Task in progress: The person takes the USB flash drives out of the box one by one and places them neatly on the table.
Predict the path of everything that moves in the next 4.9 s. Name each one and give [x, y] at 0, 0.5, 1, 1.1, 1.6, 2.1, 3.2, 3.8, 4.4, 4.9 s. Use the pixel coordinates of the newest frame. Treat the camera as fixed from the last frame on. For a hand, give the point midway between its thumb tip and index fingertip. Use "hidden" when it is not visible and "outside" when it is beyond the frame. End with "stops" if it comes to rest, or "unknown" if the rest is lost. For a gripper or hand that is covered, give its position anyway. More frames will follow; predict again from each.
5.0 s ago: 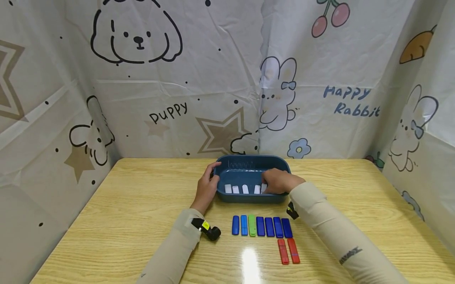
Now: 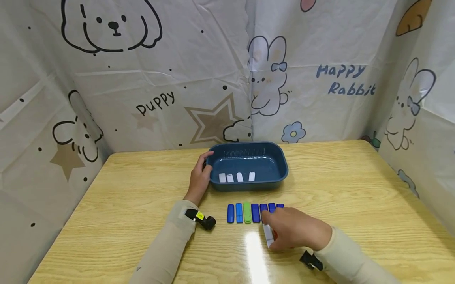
right hand: [262, 234] [262, 236] [263, 236] [263, 236] [263, 234] [264, 233] [256, 210] [251, 182] [248, 170] [245, 172]

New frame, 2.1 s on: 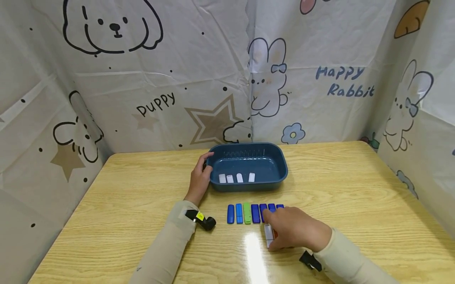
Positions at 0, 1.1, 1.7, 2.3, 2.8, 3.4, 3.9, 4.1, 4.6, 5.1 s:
right hand: [264, 233] [256, 211] [251, 182] [248, 171] [245, 173] [242, 177] [244, 176] stops

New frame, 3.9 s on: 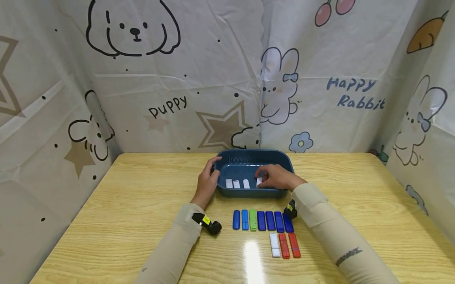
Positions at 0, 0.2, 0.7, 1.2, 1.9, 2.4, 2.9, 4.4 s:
white USB flash drive: [259, 182] [260, 182] [262, 179] [263, 180] [262, 174] [265, 177] [268, 194] [268, 229]
right hand: [251, 181] [251, 180] [253, 178] [253, 180] [253, 174] [255, 179] [259, 199] [258, 229]

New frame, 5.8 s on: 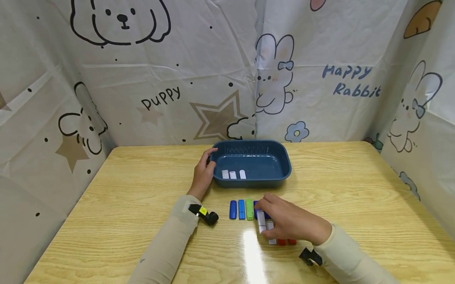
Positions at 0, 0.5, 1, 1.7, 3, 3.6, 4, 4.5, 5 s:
white USB flash drive: [262, 222] [261, 225] [260, 227] [260, 230] stops
right hand: [253, 219] [252, 223] [252, 225] [252, 228] [252, 229] [253, 228] [253, 227] [252, 209] [249, 195]

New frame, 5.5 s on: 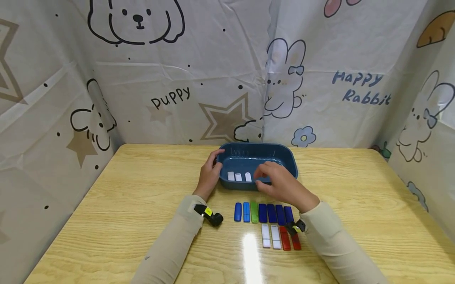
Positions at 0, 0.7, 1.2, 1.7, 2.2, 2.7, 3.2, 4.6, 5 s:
white USB flash drive with rounded end: [248, 177] [248, 177] [248, 177] [249, 179] [250, 180] [252, 180] [253, 179] [256, 164] [259, 173]
right hand: [250, 180] [247, 170] [243, 171] [243, 174] [243, 174] [244, 175] [244, 174] [247, 163] [249, 175]

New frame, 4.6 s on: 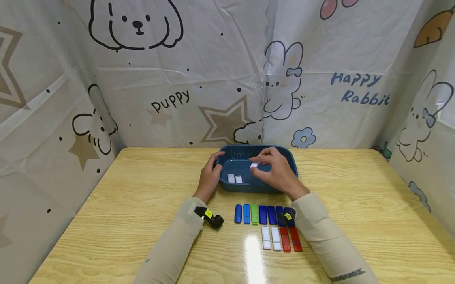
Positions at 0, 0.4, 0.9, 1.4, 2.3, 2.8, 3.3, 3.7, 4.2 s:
white USB flash drive with rounded end: [255, 166] [258, 174] [262, 190] [261, 200] [259, 215] [258, 219] [256, 231] [256, 237] [256, 238]
right hand: [246, 165] [249, 176] [252, 193] [251, 203] [249, 214] [248, 216] [247, 231] [248, 236] [249, 238]

